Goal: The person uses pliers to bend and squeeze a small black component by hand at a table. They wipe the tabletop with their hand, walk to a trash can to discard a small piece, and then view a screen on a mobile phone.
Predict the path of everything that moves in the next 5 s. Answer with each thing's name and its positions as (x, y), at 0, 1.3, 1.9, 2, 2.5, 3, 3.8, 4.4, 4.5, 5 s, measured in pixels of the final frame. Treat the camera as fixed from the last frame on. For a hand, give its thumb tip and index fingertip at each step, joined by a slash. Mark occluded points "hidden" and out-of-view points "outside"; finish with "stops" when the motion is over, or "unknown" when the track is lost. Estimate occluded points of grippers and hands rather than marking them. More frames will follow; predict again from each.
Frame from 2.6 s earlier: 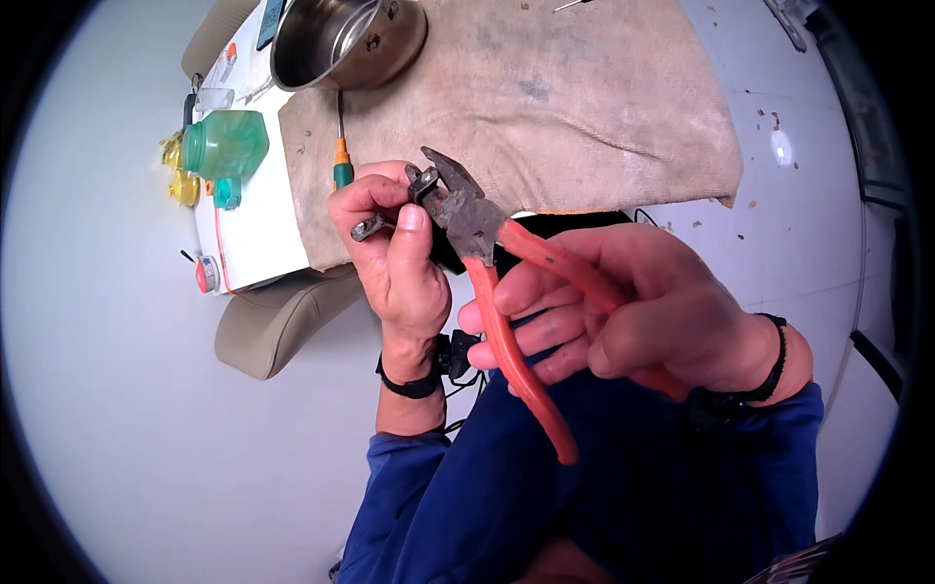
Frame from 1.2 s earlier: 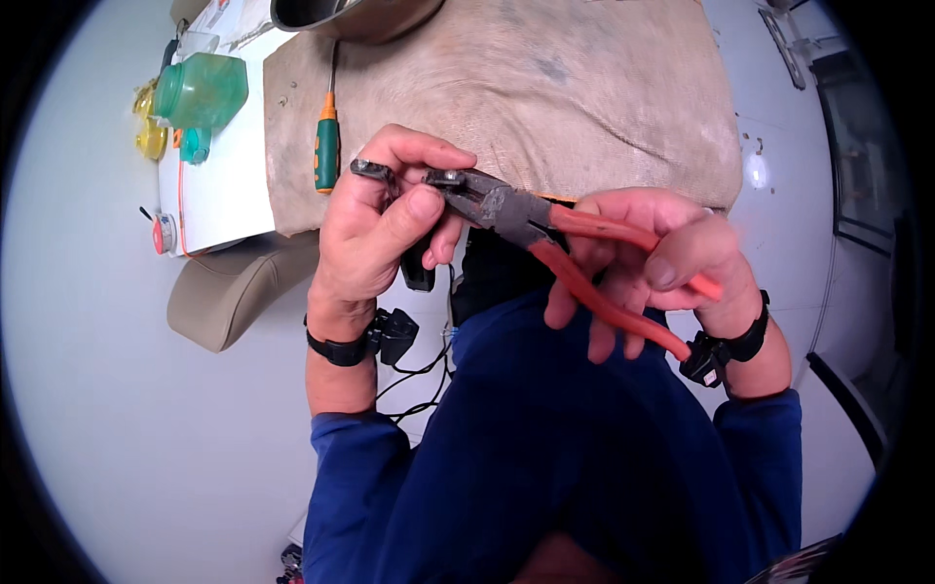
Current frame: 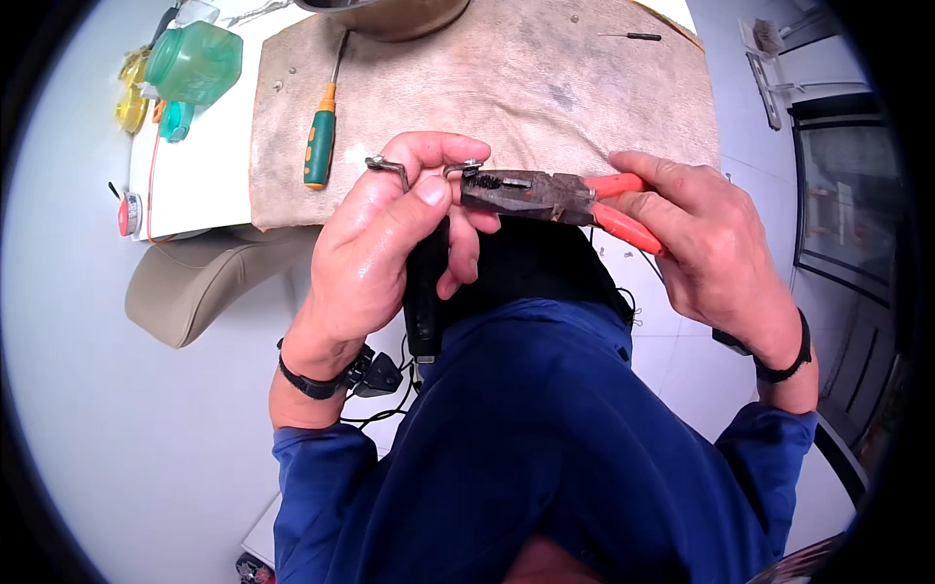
red-handled pliers: (570, 199) (583, 219) (581, 202) (575, 218) (573, 213) (567, 206) (570, 211) (576, 246) (573, 243) (563, 195)
black pot handle with metal prongs: (427, 248) (445, 243) (449, 227) (450, 253) (453, 249) (448, 234) (445, 229) (460, 265) (457, 263) (446, 229)
left hand: (434, 166)/(475, 152) (485, 230)/(499, 198) (480, 239)/(477, 207) (480, 273)/(476, 233) (495, 274)/(476, 244) (496, 241)/(470, 236) (497, 237)/(464, 226) (498, 308)/(473, 280) (500, 305)/(477, 282) (467, 223)/(477, 251)
right hand: (655, 223)/(623, 197) (664, 238)/(645, 203) (649, 210)/(637, 177) (638, 213)/(630, 178) (618, 220)/(628, 179) (617, 218)/(626, 182) (620, 233)/(642, 200) (624, 260)/(634, 218) (624, 258)/(629, 217) (656, 238)/(620, 189)

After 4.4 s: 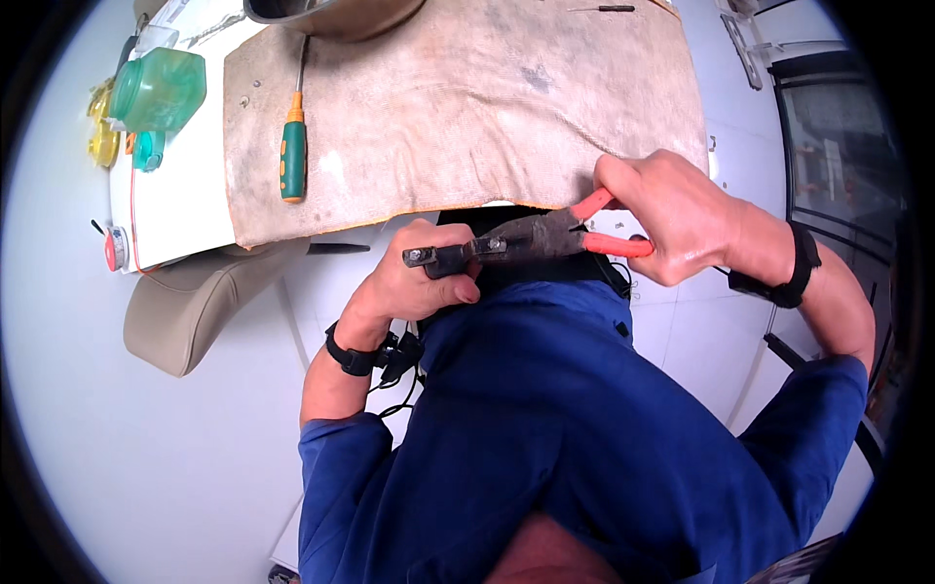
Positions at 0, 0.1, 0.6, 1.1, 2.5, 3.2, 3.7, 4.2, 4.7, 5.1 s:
red-handled pliers: (564, 231) (560, 227) (545, 181) (550, 171) (568, 208) (573, 197) (575, 202) (574, 209) (582, 214) (578, 207)
black pot handle with metal prongs: (447, 263) (444, 261) (427, 231) (423, 233) (442, 255) (441, 255) (444, 258) (447, 263) (456, 264) (452, 245)
left hand: (490, 303)/(463, 276) (492, 300)/(467, 277) (448, 224)/(462, 248) (424, 210)/(453, 259) (455, 230)/(474, 274) (462, 241)/(475, 278) (474, 255)/(475, 279) (481, 268)/(475, 293) (489, 273)/(480, 296) (480, 247)/(471, 240)
right hand: (614, 240)/(620, 197) (613, 238)/(615, 197) (645, 216)/(604, 168) (653, 213)/(597, 154) (650, 206)/(614, 195) (664, 210)/(601, 190) (664, 217)/(611, 201) (653, 217)/(610, 196) (654, 220)/(618, 187) (644, 216)/(615, 182)

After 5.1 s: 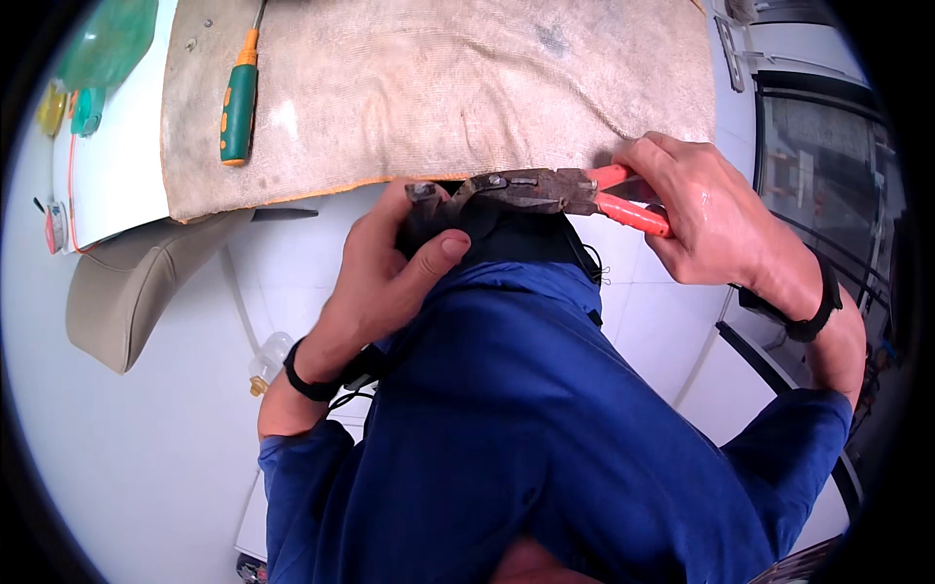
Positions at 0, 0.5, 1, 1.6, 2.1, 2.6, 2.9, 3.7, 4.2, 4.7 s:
red-handled pliers: (577, 190) (560, 216) (532, 199) (576, 168) (610, 180) (615, 176) (607, 175) (589, 174) (578, 166) (592, 148)
black pot handle with metal prongs: (428, 222) (415, 236) (410, 229) (410, 221) (424, 231) (429, 215) (428, 215) (426, 214) (428, 206) (419, 182)
left hand: (466, 228)/(449, 217) (444, 261)/(441, 242) (373, 231)/(442, 256) (437, 207)/(432, 228) (479, 232)/(479, 261) (486, 220)/(481, 243) unknown
right hand: (648, 209)/(623, 168) (634, 217)/(609, 175) (604, 213)/(579, 175) (654, 193)/(611, 157) (650, 195)/(610, 158) (643, 188)/(611, 159) (642, 191)/(609, 158) (626, 192)/(594, 164) (613, 193)/(588, 159) (643, 188)/(639, 150)

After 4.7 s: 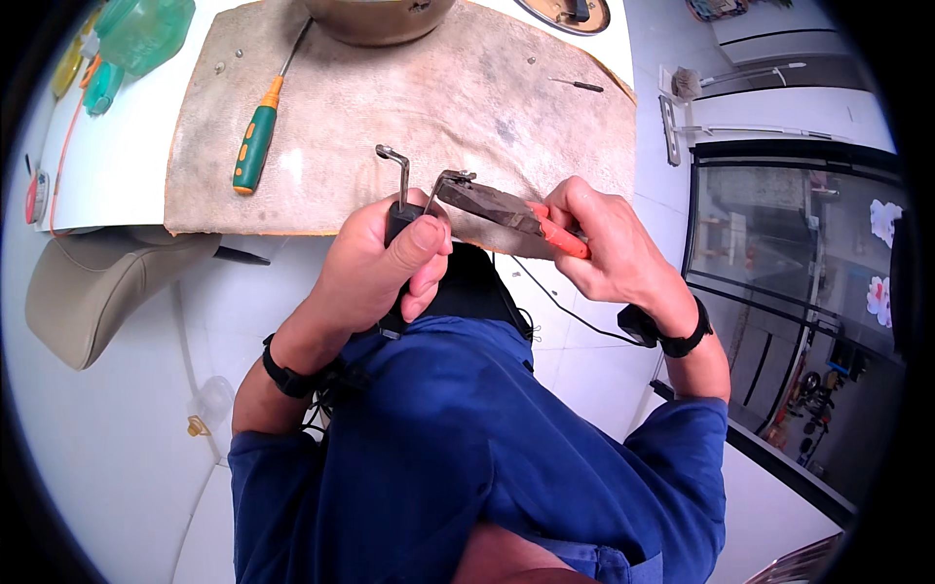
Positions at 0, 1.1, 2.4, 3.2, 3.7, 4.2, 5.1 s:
red-handled pliers: (529, 218) (542, 191) (515, 188) (507, 204) (502, 185) (519, 177) (545, 224)
black pot handle with metal prongs: (402, 231) (397, 220) (399, 227) (417, 246) (413, 228) (390, 258) (412, 256)
left hand: (434, 214)/(438, 248) (436, 212)/(432, 222) (430, 225)/(417, 215) (466, 250)/(433, 233) (452, 217)/(432, 226) (401, 192)/(405, 244) (476, 274)/(434, 266)
right hand: (568, 249)/(566, 219) (608, 237)/(568, 197) (599, 235)/(594, 214) (540, 226)/(575, 204) (528, 196)/(567, 180) (566, 211)/(580, 183) (578, 267)/(566, 217)

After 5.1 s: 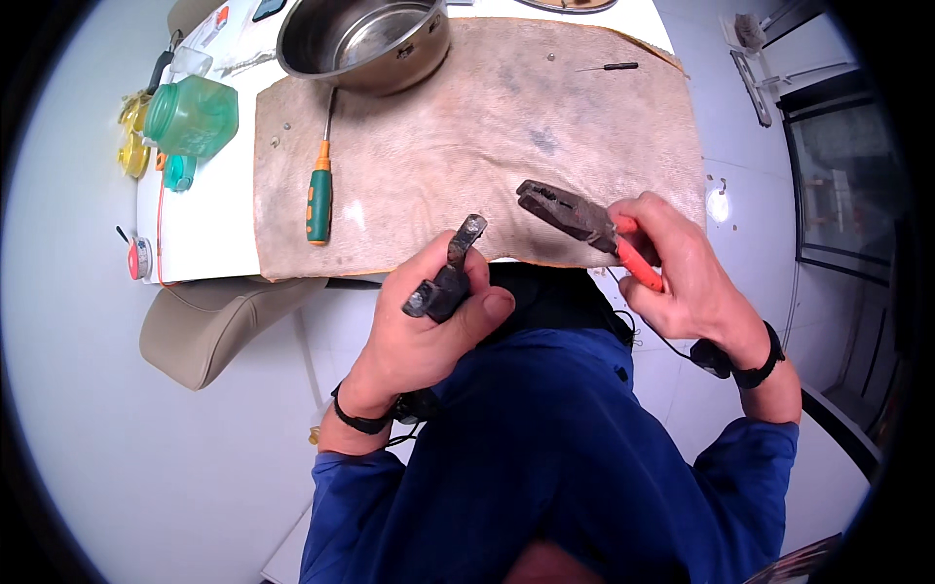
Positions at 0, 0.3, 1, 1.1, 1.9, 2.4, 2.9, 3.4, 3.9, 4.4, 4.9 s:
red-handled pliers: (599, 229) (611, 255) (629, 256) (629, 254) (623, 272) (625, 281) (615, 282) (604, 283) (620, 247) (586, 250) (620, 190)
black pot handle with metal prongs: (446, 289) (467, 283) (487, 280) (486, 279) (488, 304) (496, 306) (503, 306) (494, 302) (484, 292) stops
left hand: (507, 299)/(471, 294) (517, 268)/(470, 268) (511, 264)/(473, 264) (506, 263)/(469, 266) (494, 278)/(469, 291) (499, 291)/(473, 297) (526, 327)/(490, 269) (526, 315)/(501, 276) (510, 289)/(497, 265) (508, 288)/(506, 260) (511, 278)/(515, 261)
right hand: (641, 271)/(620, 219) (641, 326)/(599, 267) (641, 324)/(611, 263) (643, 323)/(613, 262) (628, 335)/(602, 271) (623, 343)/(593, 277) (617, 341)/(582, 277) (604, 339)/(582, 278) (621, 301)/(620, 235) (613, 291)/(592, 227) (648, 247)/(631, 176)

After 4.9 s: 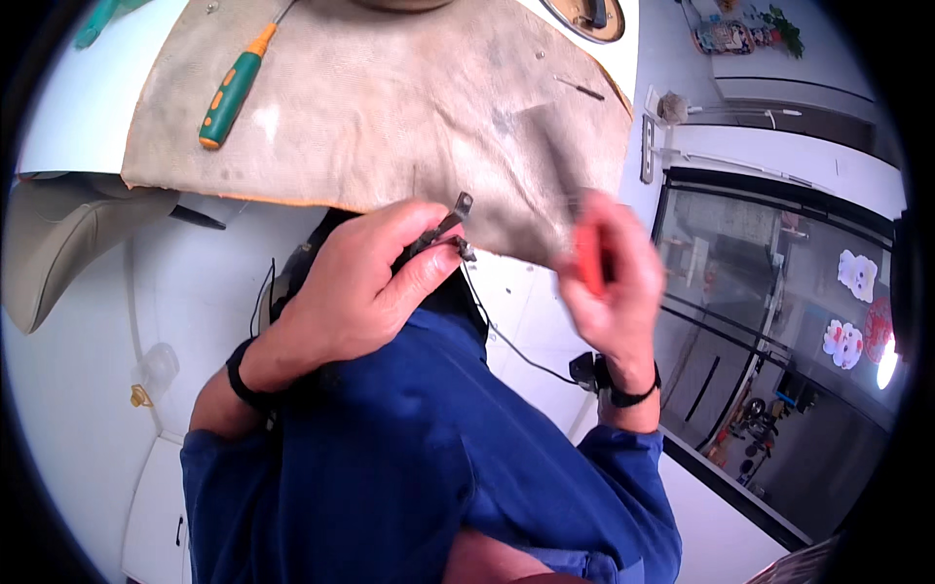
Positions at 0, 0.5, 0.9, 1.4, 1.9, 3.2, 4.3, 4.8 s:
red-handled pliers: (574, 197) (636, 172) (535, 205) (548, 230) (545, 220) (554, 239) (528, 194) (527, 201)
black pot handle with metal prongs: (413, 250) (435, 244) (439, 235) (419, 243) (415, 251) (436, 227) (432, 203) (437, 212)
left hand: (450, 248)/(452, 230) (468, 251)/(472, 229) (477, 247)/(477, 223) (451, 252)/(456, 211) (441, 261)/(437, 227) (462, 226)/(459, 209) (461, 211)/(464, 195) (456, 205)/(463, 189)
right hand: (577, 255)/(596, 191) (583, 264)/(598, 184) (536, 337)/(519, 229) (523, 340)/(547, 230) (541, 299)/(578, 233) (546, 276)/(564, 250) (591, 247)/(628, 248) (563, 251)/(592, 234)

